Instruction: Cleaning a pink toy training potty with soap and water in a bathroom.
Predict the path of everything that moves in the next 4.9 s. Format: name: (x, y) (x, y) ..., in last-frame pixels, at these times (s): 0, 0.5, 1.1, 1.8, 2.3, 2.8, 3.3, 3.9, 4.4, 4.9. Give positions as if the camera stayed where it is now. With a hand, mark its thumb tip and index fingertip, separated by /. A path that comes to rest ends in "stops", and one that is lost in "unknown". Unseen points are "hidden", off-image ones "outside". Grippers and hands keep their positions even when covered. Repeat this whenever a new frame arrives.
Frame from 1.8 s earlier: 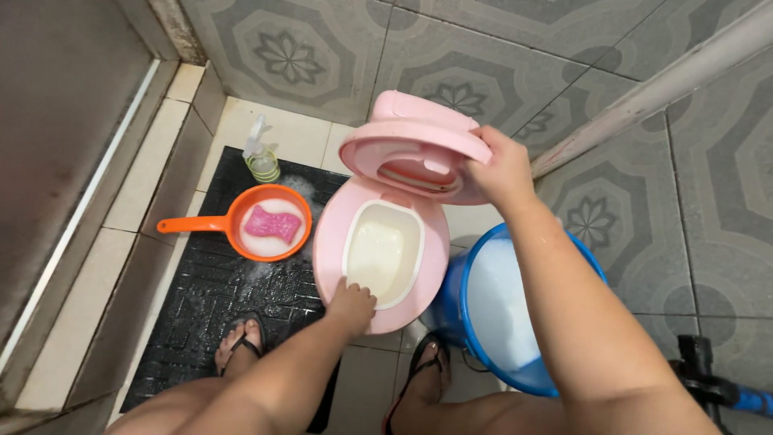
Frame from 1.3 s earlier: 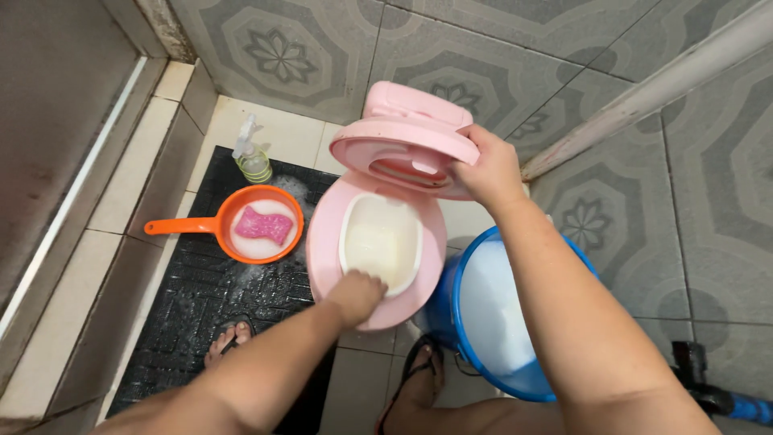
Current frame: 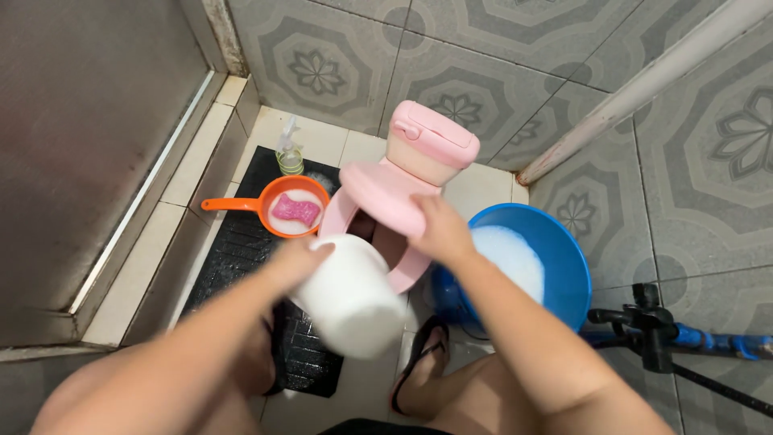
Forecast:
pink potty lid: (384, 196) (377, 222) (349, 206) stops
white potty bowl insert: (350, 294) (235, 249) (216, 259) (206, 273) stops
clear spray bottle with yellow stripes: (290, 160) (290, 160) (290, 160) (292, 151) (365, 163) (408, 219) (395, 214) (395, 235) (392, 243) (395, 229)
white trigger spray head: (289, 130) (289, 130) (289, 130) (287, 121) (360, 107) (437, 172) (419, 162) (423, 155) (424, 161) (454, 160)
left hand: (332, 247)/(321, 247) (227, 284)/(229, 266) (245, 330)/(232, 300) (292, 149)/(294, 143) (359, 152)/(367, 140) (414, 246)/(407, 189) (420, 235)/(402, 197) (412, 242)/(424, 212) (406, 242)/(426, 214) (408, 235)/(403, 198)
right hand: (416, 231)/(416, 197) (387, 299)/(381, 264) (377, 222)/(380, 206) (369, 262)/(381, 229) (380, 230)/(399, 201) (412, 194)/(415, 190) (395, 181)/(404, 186) (427, 190)/(411, 176) (423, 198)/(412, 183) (429, 173)/(425, 181)

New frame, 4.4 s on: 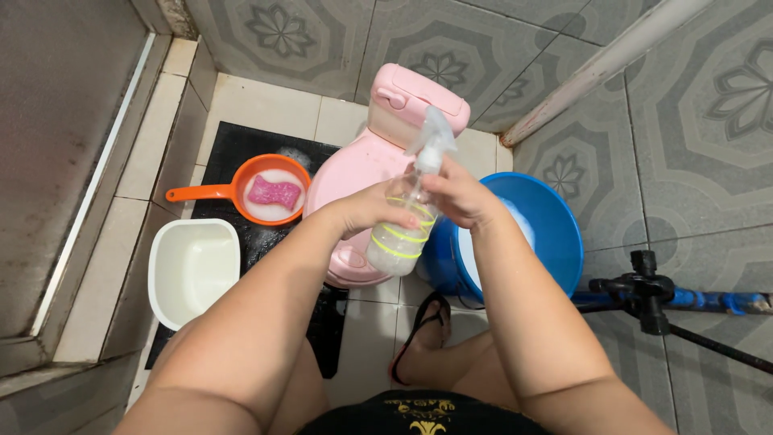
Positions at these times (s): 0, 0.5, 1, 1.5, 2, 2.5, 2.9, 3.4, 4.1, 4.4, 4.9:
clear spray bottle with yellow stripes: (402, 230) (404, 214) (410, 205) (408, 230) (354, 189) (382, 173) (469, 183) hidden hidden hidden hidden
white trigger spray head: (432, 137) (463, 134) (450, 109) (487, 110) (452, 190) (390, 180) (346, 174) stops
left hand: (414, 225)/(430, 192) (415, 217)/(404, 175) (418, 218)/(428, 186) (418, 220)/(435, 205) (364, 216)/(352, 163) (394, 198)/(372, 144) (429, 199)/(406, 149) (396, 193)/(387, 175) (397, 186)/(387, 175) (408, 183)/(397, 171) (407, 179)/(396, 167)
right hand: (432, 178)/(415, 160) (435, 148)/(430, 157) (449, 140)/(449, 134) (486, 143)/(472, 128) (452, 183)/(451, 191) (391, 201)/(398, 189) (453, 185)/(500, 157) (445, 232)/(456, 226) (460, 241)/(455, 234) (452, 230)/(447, 222) (434, 234)/(433, 226)

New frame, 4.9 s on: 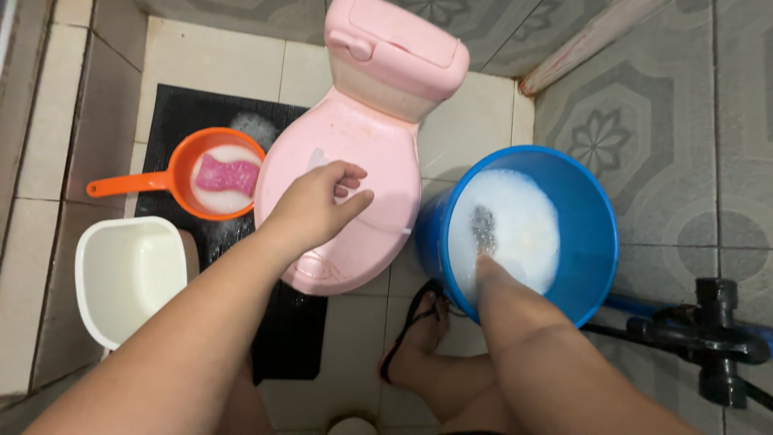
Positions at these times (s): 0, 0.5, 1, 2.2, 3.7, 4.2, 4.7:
clear spray bottle with yellow stripes: hidden hidden hidden hidden (514, 182) (252, 157) (217, 182)
white trigger spray head: (319, 158) (319, 158) (319, 158) (319, 158) (319, 158) (333, 179) (346, 199)
left hand: (371, 200)/(360, 178) (364, 192)/(354, 171) (360, 195)/(350, 176) (351, 194)/(341, 175) (378, 210)/(366, 181) (291, 217)/(250, 147) (259, 232)/(216, 158)
right hand: (429, 229)/(429, 215) (418, 246)/(423, 230) (423, 252)/(433, 234) (433, 267)/(451, 243) (481, 198)/(545, 154) (323, 133)/(308, 132) (324, 197)/(340, 185)

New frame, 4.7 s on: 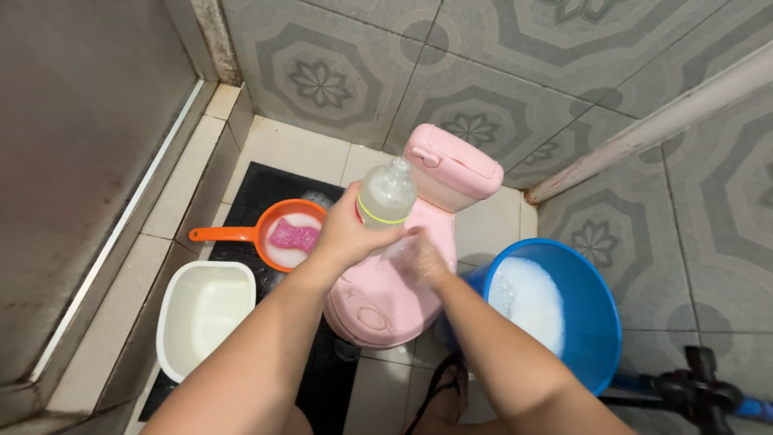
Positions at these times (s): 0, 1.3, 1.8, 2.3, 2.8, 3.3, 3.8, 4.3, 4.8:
clear spray bottle with yellow stripes: (384, 201) (414, 218) (437, 221) (439, 218) (447, 214) (451, 240) (418, 271) (430, 257) (407, 256)
white trigger spray head: (401, 250) (454, 150) (521, 135) (517, 138) (528, 128) (511, 143) (443, 192) (448, 204) (387, 174)
blue plastic bucket: (546, 314) (546, 314) (546, 314) (546, 314) (546, 314) (546, 314) (546, 314) (546, 314) (532, 323)
left hand: (405, 231)/(382, 189) (430, 259)/(411, 215) (404, 209)/(424, 211) (396, 205)/(434, 228) (405, 213)/(442, 225) (421, 247)/(454, 243) (428, 286)/(439, 265) (447, 289)/(432, 254) (421, 258)/(415, 239)
right hand: (400, 239)/(404, 236) (438, 173)/(419, 175) (532, 155)/(502, 163) (522, 166)/(492, 168) (534, 157)/(504, 162) (530, 167)/(498, 176) (458, 207)/(434, 220) (449, 221)/(429, 228) (471, 342)/(483, 343)

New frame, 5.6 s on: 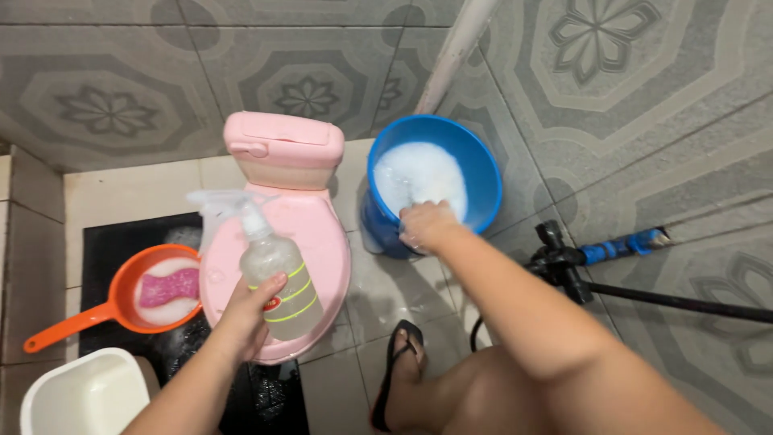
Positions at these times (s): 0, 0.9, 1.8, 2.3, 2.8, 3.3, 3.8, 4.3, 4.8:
clear spray bottle with yellow stripes: (281, 286) (444, 302) (441, 313) (438, 306) (439, 297) (446, 301) (445, 298) (433, 289) hidden
white trigger spray head: (230, 208) (439, 229) (454, 251) (440, 248) (441, 270) (453, 261) (455, 265) (468, 264) (466, 255)
left hand: (279, 275)/(281, 260) (447, 262)/(443, 274) (438, 263)/(444, 271) (450, 254)/(449, 261) (446, 286)/(434, 292) (456, 269)/(459, 278) (441, 254)/(471, 269) (398, 297)/(385, 299) (470, 253)/(468, 253)
right hand: (402, 237)/(407, 219) (482, 314)/(473, 292) (448, 256)/(444, 257) (444, 278)/(442, 263) (456, 258)/(449, 267) (469, 251)/(460, 263) (444, 271)/(449, 267) (455, 271)/(459, 260) (468, 253)/(456, 255)

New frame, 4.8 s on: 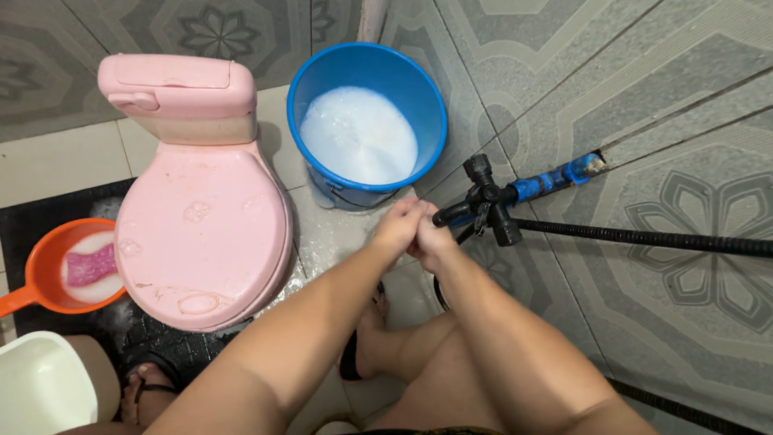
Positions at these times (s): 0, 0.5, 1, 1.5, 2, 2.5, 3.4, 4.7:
clear spray bottle with yellow stripes: hidden hidden hidden hidden (400, 273) (391, 258) hidden (171, 297)
white trigger spray head: (417, 206) (414, 197) (414, 204) (408, 206) (403, 208) (398, 210) (339, 211) (81, 197)
left hand: (420, 204)/(421, 203) (413, 196)/(406, 200) (428, 199)/(426, 201) (415, 198)/(411, 219) (418, 201)/(423, 214) (414, 206)/(419, 205) (359, 215)/(358, 216) (154, 222)/(165, 232)
right hand: (419, 203)/(408, 206) (417, 203)/(400, 206) (443, 208)/(432, 210) (422, 199)/(416, 214) (444, 207)/(431, 213) (420, 174)/(420, 195) (434, 220)/(438, 167) (189, 321)/(163, 260)

